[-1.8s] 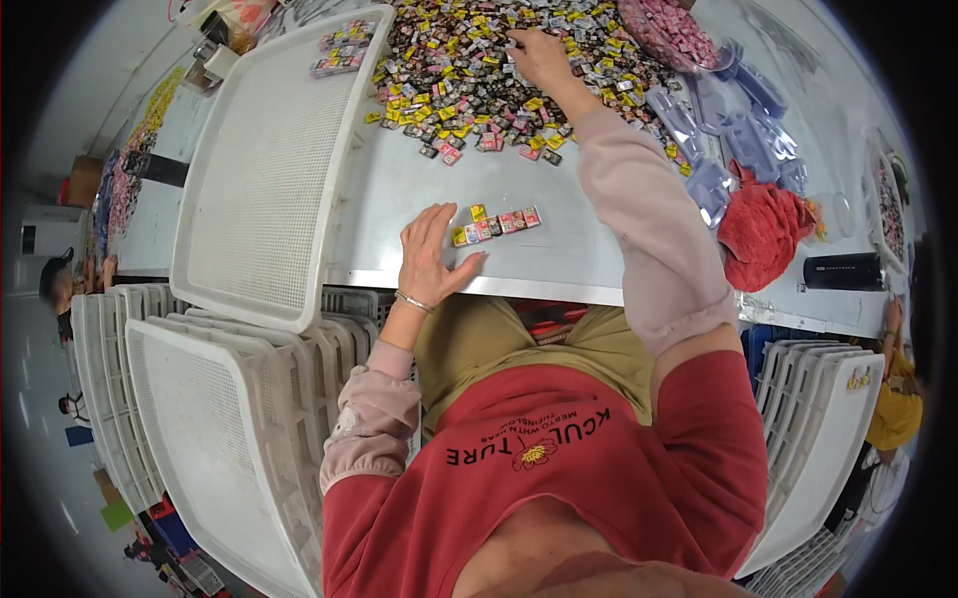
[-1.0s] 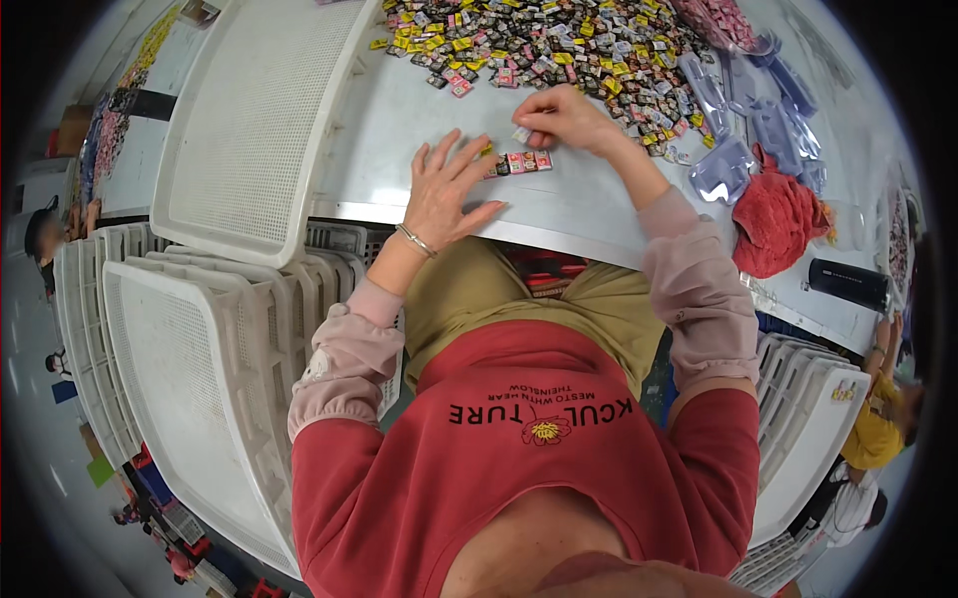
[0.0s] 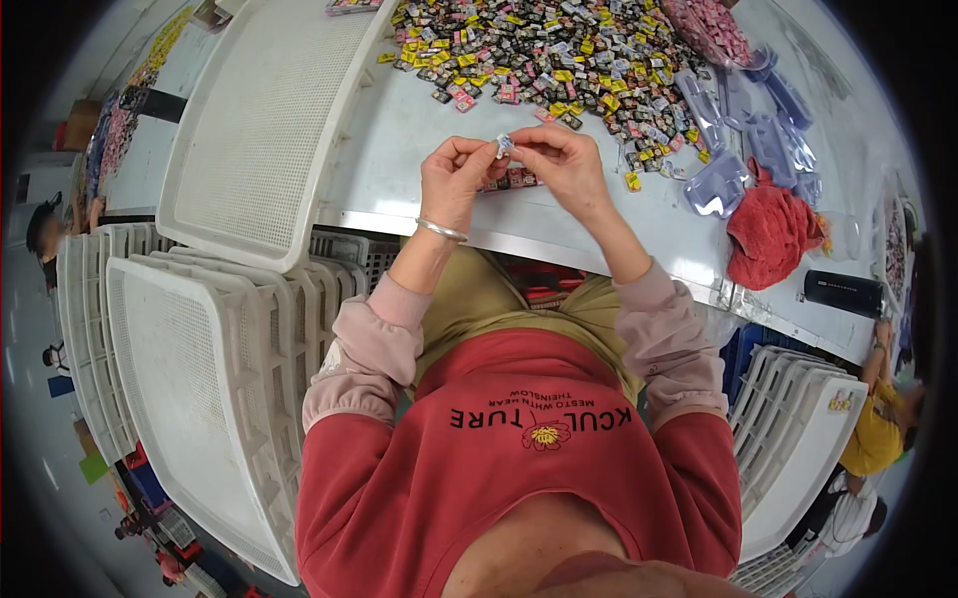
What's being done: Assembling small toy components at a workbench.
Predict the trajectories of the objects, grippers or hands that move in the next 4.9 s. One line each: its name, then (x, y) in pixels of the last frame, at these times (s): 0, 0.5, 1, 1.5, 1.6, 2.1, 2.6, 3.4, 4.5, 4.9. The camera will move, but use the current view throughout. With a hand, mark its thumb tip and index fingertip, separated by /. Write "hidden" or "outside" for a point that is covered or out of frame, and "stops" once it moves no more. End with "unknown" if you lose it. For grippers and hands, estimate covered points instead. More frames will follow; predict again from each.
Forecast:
black toy piece with picture: hidden hidden hidden hidden hidden (611, 127) (566, 156) hidden hidden hidden
left hand: (490, 144)/(490, 147) (490, 177)/(477, 136) (496, 195)/(491, 154) (490, 195)/(493, 156) (491, 198)/(489, 154) (469, 185)/(463, 138) (507, 202)/(491, 142) (506, 202)/(486, 143) (509, 196)/(489, 154) (511, 157)/(501, 138)
right hand: (511, 152)/(511, 133) (516, 160)/(514, 144) (515, 164)/(508, 154) (520, 178)/(506, 167) (563, 142)/(553, 131) (614, 133)/(607, 115) (578, 160)/(567, 142) (504, 162)/(509, 152) (504, 141)/(507, 135) (523, 141)/(515, 130)

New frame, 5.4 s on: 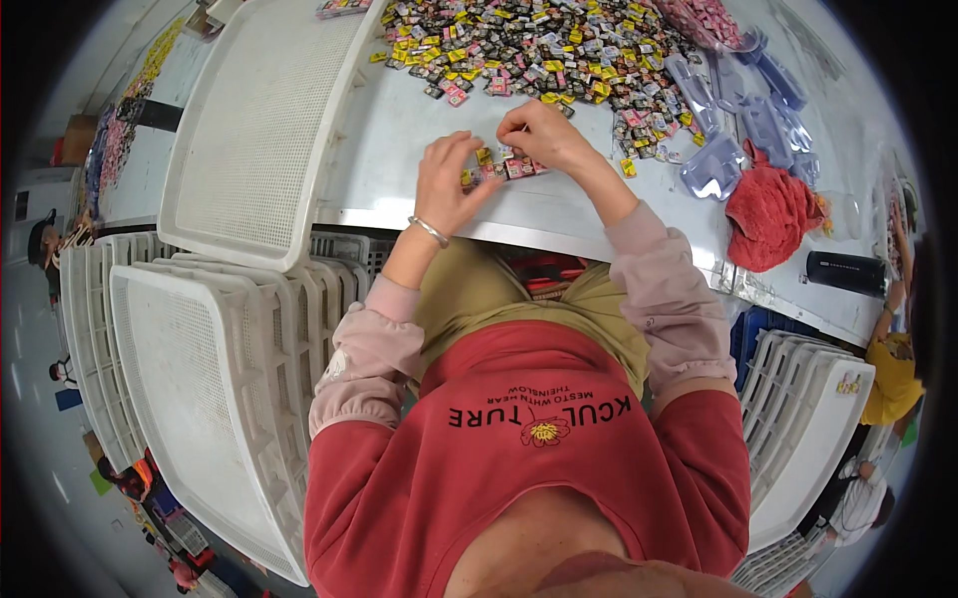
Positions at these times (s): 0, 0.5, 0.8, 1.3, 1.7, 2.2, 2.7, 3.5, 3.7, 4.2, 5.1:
pale blue toy piece: (506, 151) (495, 155) (494, 155) (502, 155) (499, 158) (507, 149) (508, 131) (500, 151) (499, 155) hidden hidden
left hand: (495, 174)/(478, 143) (499, 189)/(484, 155) (502, 188)/(485, 154) (501, 190)/(486, 156) (501, 190)/(489, 157) (494, 143)/(495, 129) (486, 134)/(491, 131) (497, 190)/(482, 155) (497, 194)/(481, 156) (497, 194)/(486, 161) (509, 202)/(506, 158)
right hand: (504, 138)/(503, 135) (505, 146)/(508, 139) (501, 163)/(500, 148) (529, 148)/(526, 147) (515, 153)/(513, 145) (512, 135)/(507, 134) (510, 145)/(512, 123) (508, 161)/(504, 140) (514, 160)/(509, 149) (505, 159)/(506, 154) (574, 117)/(571, 105)

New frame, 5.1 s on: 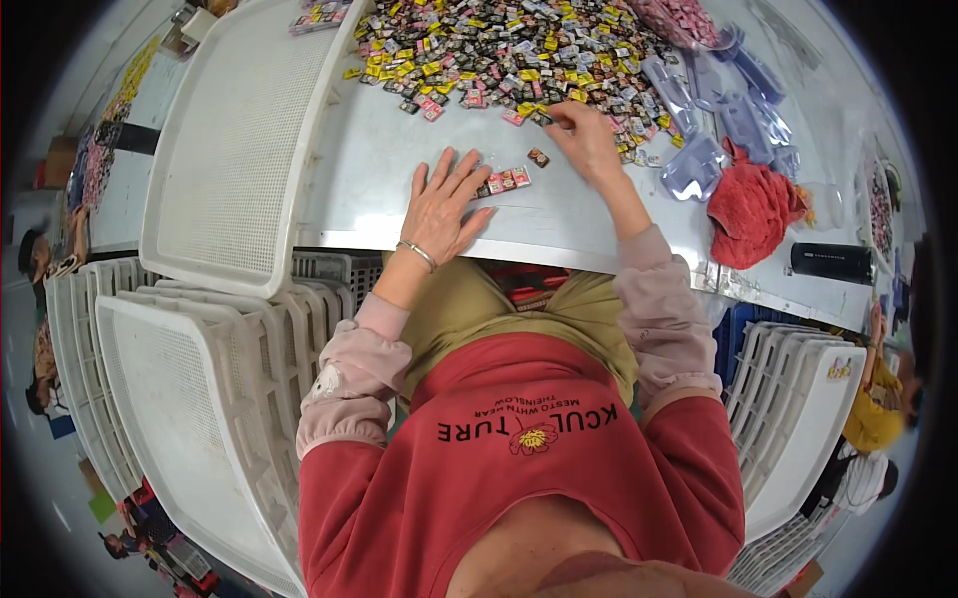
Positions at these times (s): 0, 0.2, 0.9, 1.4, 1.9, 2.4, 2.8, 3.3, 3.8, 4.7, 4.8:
clear blister tray filled with colorful toy pieces: (493, 182) (493, 182) (493, 182) (493, 182) (493, 182) (493, 182) (493, 182) (493, 182) (485, 184) (300, 42) (304, 30)
black toy piece with picture: (539, 157) (539, 157) (551, 150) (523, 156) (499, 156) (529, 153) (503, 161) (490, 165) (489, 163) hidden hidden
black toy piece with picture: (542, 118) (548, 117) (563, 148) (572, 129) stops
left hand: (490, 214)/(486, 169) (489, 213)/(485, 165) (421, 180)/(426, 156) (452, 189)/(446, 161) (476, 210)/(461, 162) (472, 211)/(464, 166) (473, 208)/(460, 158) (473, 208)/(463, 160) (436, 198)/(429, 183) (286, 52)/(289, 49) (287, 40)/(288, 43)
right hand: (553, 125)/(550, 113) (552, 124)/(550, 110) (557, 161)/(545, 134) (528, 165)/(521, 138) (505, 160)/(492, 149) (533, 159)/(531, 145) (511, 163)/(507, 151) (509, 174)/(491, 154) (526, 163)/(528, 157) (494, 125)/(486, 124) (490, 170)/(485, 170)

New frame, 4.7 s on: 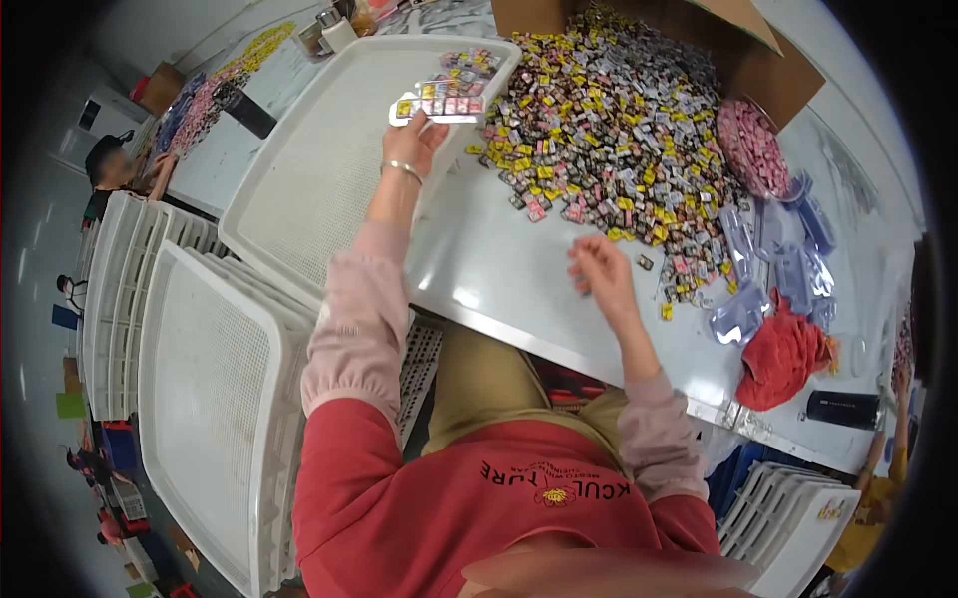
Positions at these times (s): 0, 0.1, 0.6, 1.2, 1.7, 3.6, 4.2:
clear blister tray filled with colorful toy pieces: (437, 106) (438, 92) (463, 90) (452, 88) (449, 81) (457, 91) (457, 91)
clear plastic blister tray: hidden hidden hidden hidden hidden (732, 235) (761, 232)
left hand: (420, 108)/(421, 106) (418, 93)/(417, 96) (445, 84)/(406, 90) (448, 97)/(422, 90) (460, 95)/(445, 84) (615, 317)/(625, 311) (612, 314)/(622, 308)
right hand: (581, 242)/(574, 238) (566, 279)/(561, 278) (570, 290)/(568, 286) (563, 289)/(562, 285) (559, 286)/(558, 283) (734, 250)/(734, 250) (762, 234)/(762, 235)

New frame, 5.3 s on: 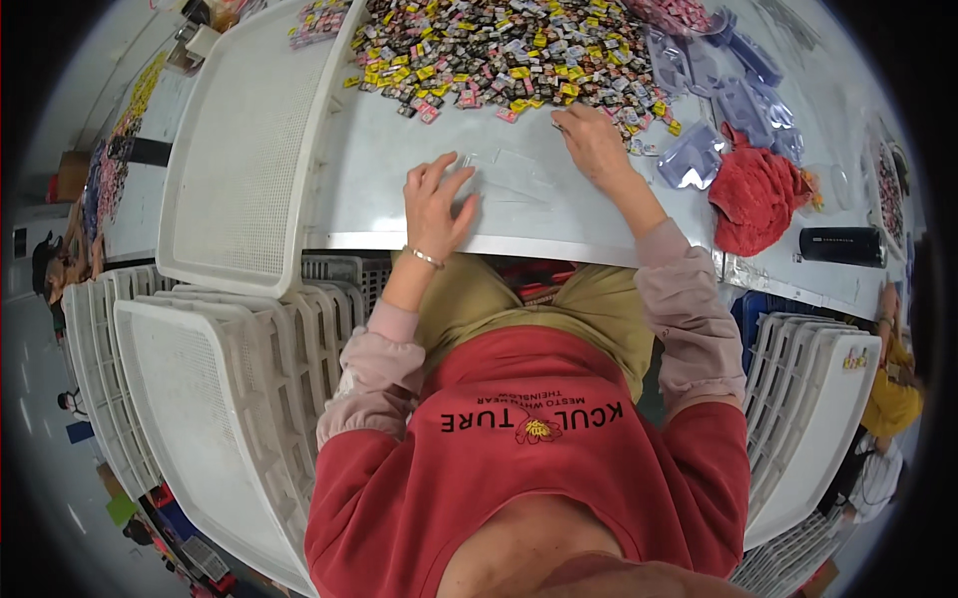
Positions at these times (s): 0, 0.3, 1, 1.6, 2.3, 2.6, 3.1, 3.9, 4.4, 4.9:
black toy piece with picture: (560, 126) (509, 159) (488, 171) (498, 161) (491, 161) (493, 163) (497, 152) (471, 181) stops
yellow toy piece: (602, 166) (602, 166) (602, 166) (602, 166) (602, 166) (602, 166) (602, 166) (602, 166) (598, 158) (519, 167)
left hand: (468, 196)/(468, 172) (479, 200)/(479, 182) (467, 208)/(469, 194) (476, 184)/(474, 167) (475, 154)/(482, 148) (480, 150)/(488, 141) (498, 190)/(481, 138) (474, 201)/(466, 171) (476, 198)/(464, 159) (476, 201)/(470, 178)
right hand: (566, 130)/(554, 115) (518, 166)/(511, 144) (504, 167)/(481, 163) (509, 164)/(503, 152) (519, 153)/(505, 142) (504, 159)/(495, 146) (503, 151)/(496, 140) (529, 168)/(524, 159) (600, 168)/(603, 149) (529, 172)/(523, 157)

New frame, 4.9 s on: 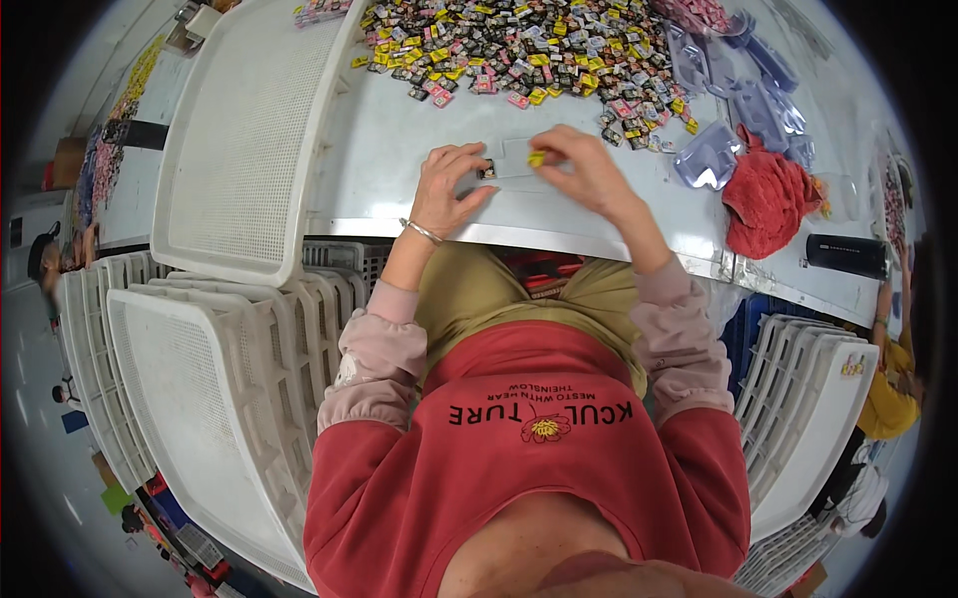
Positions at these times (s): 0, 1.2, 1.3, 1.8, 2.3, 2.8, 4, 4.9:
yellow toy piece: (537, 157) (500, 167) stops
pink toy piece: (516, 100) (538, 109) (542, 119) (513, 170) stops
black toy piece with pale label: hidden hidden hidden (614, 138) (611, 144) (522, 160) (604, 172) (607, 177)
left hand: (489, 190)/(485, 166) (498, 192)/(503, 161) (497, 193)/(501, 163) (496, 193)/(503, 163) (496, 190)/(486, 138) (501, 170)/(495, 149) (498, 193)/(511, 167) (494, 199)/(497, 169)
right hand: (546, 163)/(540, 147) (539, 110)/(535, 88) (541, 126)/(540, 104) (522, 168)/(514, 162) (611, 147)/(608, 126) (532, 171)/(520, 145) (617, 163)/(616, 160) (580, 23)/(577, 9)

